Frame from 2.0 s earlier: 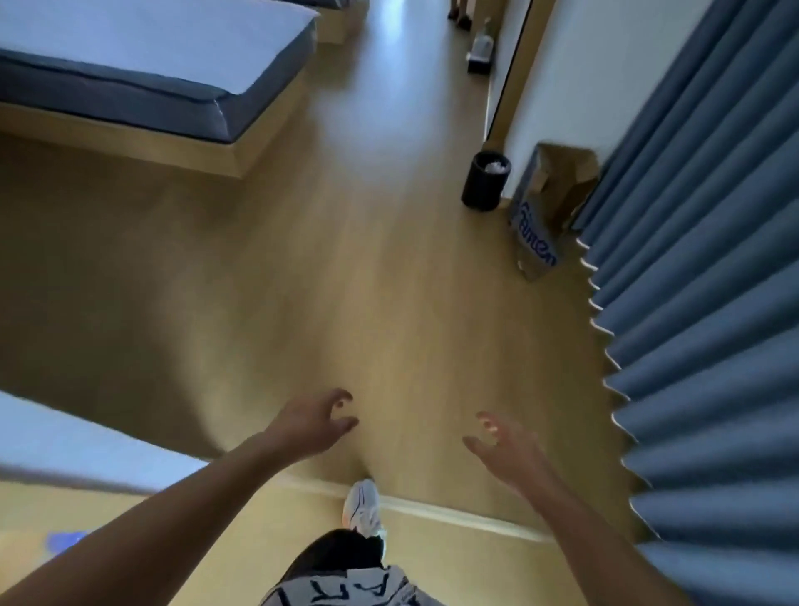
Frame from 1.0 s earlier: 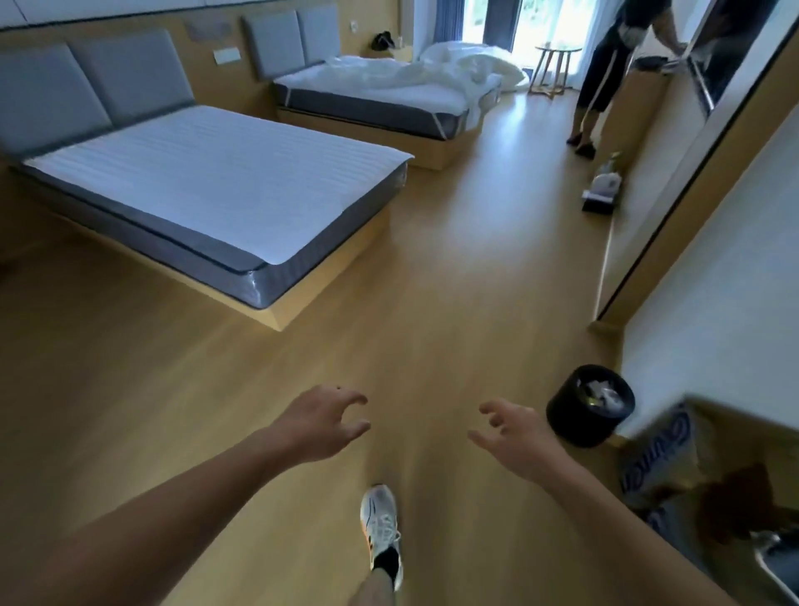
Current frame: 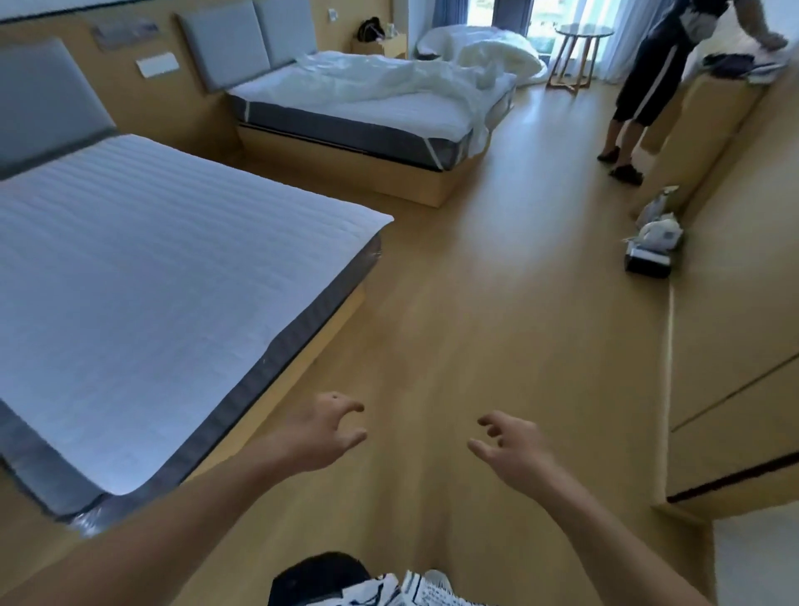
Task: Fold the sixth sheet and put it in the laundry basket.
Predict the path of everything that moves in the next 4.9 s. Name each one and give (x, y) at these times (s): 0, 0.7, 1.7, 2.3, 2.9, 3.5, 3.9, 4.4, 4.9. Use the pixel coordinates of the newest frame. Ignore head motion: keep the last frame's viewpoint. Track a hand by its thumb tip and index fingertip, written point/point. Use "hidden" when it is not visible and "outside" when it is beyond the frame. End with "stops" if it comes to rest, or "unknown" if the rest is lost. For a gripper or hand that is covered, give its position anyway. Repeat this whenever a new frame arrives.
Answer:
white bed sheet: (393, 82) (393, 82) (393, 82) (393, 82) (467, 105) (441, 48) (429, 41) (434, 46) (443, 52)
left hand: (367, 430)/(363, 404) (442, 183)/(437, 183) (458, 98)/(454, 101) (454, 82)/(447, 82) (460, 90)/(450, 94) (461, 63)/(461, 61) (455, 46)/(458, 48) (458, 36)/(454, 39) (481, 46)/(483, 54)
right hand: (466, 441)/(476, 424) (502, 208)/(510, 210) (491, 104)/(495, 108) (481, 84)/(485, 86) (477, 111)/(480, 115) (461, 59)/(460, 60) (454, 64)/(450, 63) (470, 38)/(466, 38) (486, 30)/(483, 40)

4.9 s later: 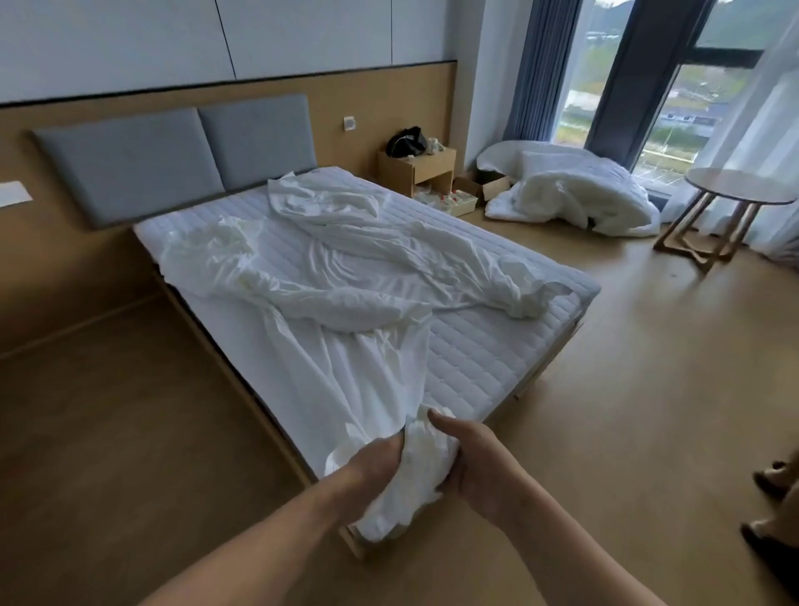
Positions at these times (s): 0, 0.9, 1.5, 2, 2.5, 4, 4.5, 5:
white bed sheet: (350, 344) (323, 306) (351, 315) (372, 326) (357, 324) (302, 316) (306, 337) (305, 337)
left hand: (414, 432)/(425, 445) (354, 321)/(350, 339) (368, 430)/(353, 381) (387, 369)/(384, 373) (406, 351)/(379, 332) (364, 356)/(322, 335) (330, 345)/(310, 355) (337, 381)/(300, 365)
right hand: (424, 414)/(416, 429) (379, 357)/(381, 360) (393, 412)/(368, 373) (393, 364)/(390, 371) (405, 328)/(402, 327) (335, 325)/(331, 327) (362, 403)/(345, 352) (350, 374)/(330, 351)

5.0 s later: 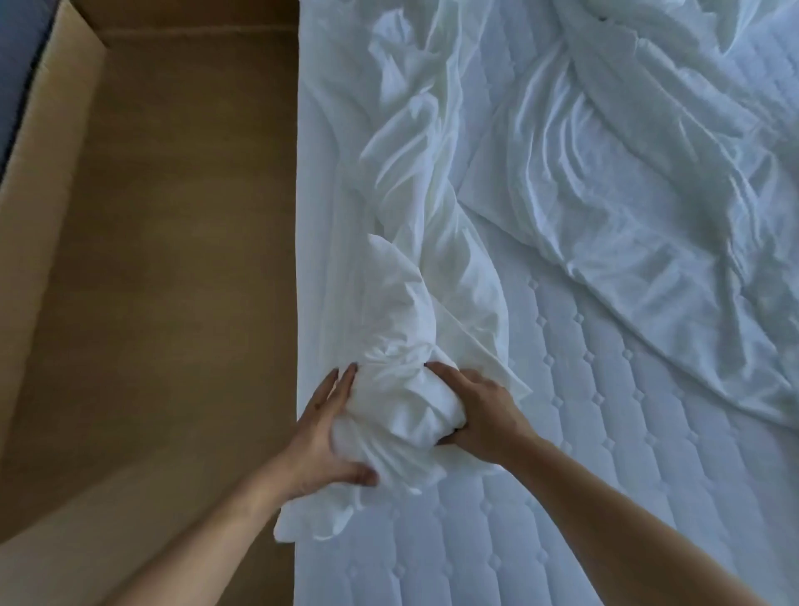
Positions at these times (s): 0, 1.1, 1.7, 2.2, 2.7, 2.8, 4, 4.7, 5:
white bed sheet: (399, 306) (447, 340) (426, 365) (456, 475) (443, 429) (435, 427) (463, 444) (458, 424) (529, 450)
left hand: (385, 482)/(355, 366) (418, 399)/(382, 371) (404, 423)/(378, 400) (434, 512)/(435, 502) (416, 461)/(349, 440) (409, 462)/(326, 439) (437, 415)/(358, 413) (424, 393)/(407, 403) (448, 452)/(472, 470)
right hand: (428, 443)/(427, 360) (527, 557)/(505, 414) (477, 475)/(472, 381) (552, 559)/(542, 565) outside/(514, 473) (512, 603)/(486, 466) (543, 377)/(518, 409) (510, 395)/(499, 404) (559, 405)/(548, 409)

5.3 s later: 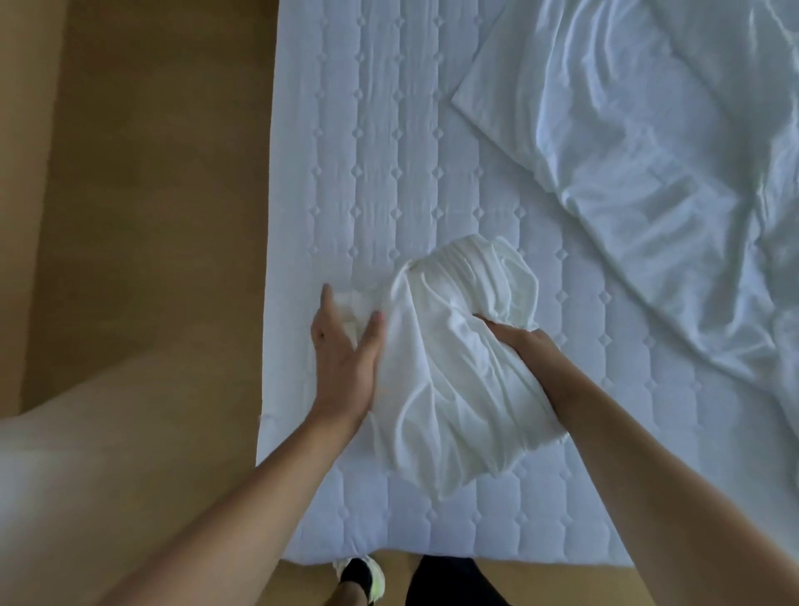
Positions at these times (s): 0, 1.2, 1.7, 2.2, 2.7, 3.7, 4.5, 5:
white bed sheet: (456, 362) (504, 341) (482, 333) (487, 357) (428, 394) hidden hidden hidden
left hand: (394, 311)/(339, 277) (502, 299)/(469, 226) (492, 311)/(455, 252) (486, 342)/(433, 253) (420, 388)/(354, 264) unknown
right hand: (471, 319)/(485, 333) (523, 324)/(596, 355) (510, 327)/(570, 345) (492, 377)/(572, 365) (451, 381)/(546, 283) unknown

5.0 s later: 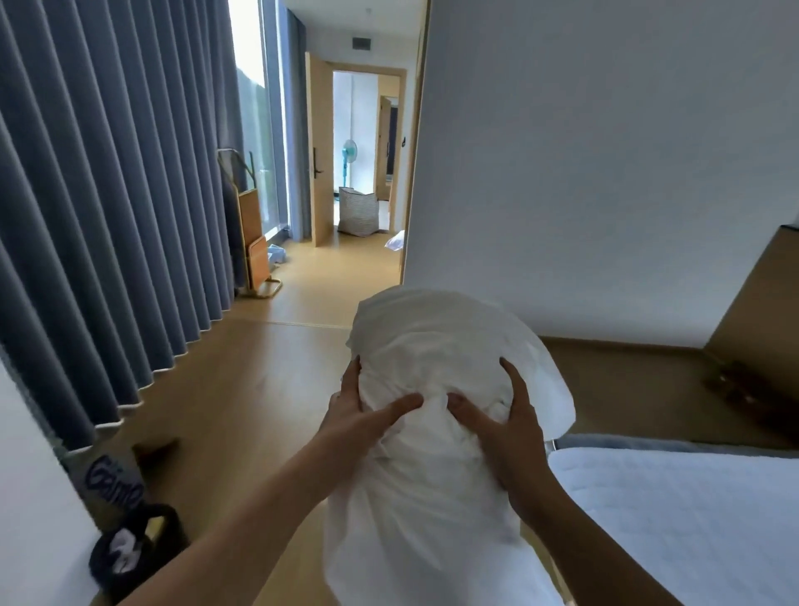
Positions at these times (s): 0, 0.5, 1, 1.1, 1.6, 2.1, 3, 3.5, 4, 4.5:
white bed sheet: (437, 437) (412, 278) (361, 220) (359, 209) (356, 199) (333, 184) (331, 168) (336, 167) (346, 168) (349, 169)
left hand: (424, 393)/(371, 348) (405, 255)/(378, 248) (355, 202)/(338, 201) (353, 192)/(339, 192) (351, 185)/(340, 186) (330, 170)/(321, 171) (331, 155)/(323, 157) (335, 155)/(330, 158) (347, 158)/(342, 161) (349, 160)/(344, 165)
right hand: (455, 396)/(501, 351) (417, 256)/(444, 249) (366, 202)/(386, 199) (364, 193)/(384, 191) (360, 184)/(375, 185) (336, 171)/(347, 170) (335, 156)/(342, 157) (339, 157)/(346, 158) (349, 159)/(354, 160) (351, 162)/(355, 163)

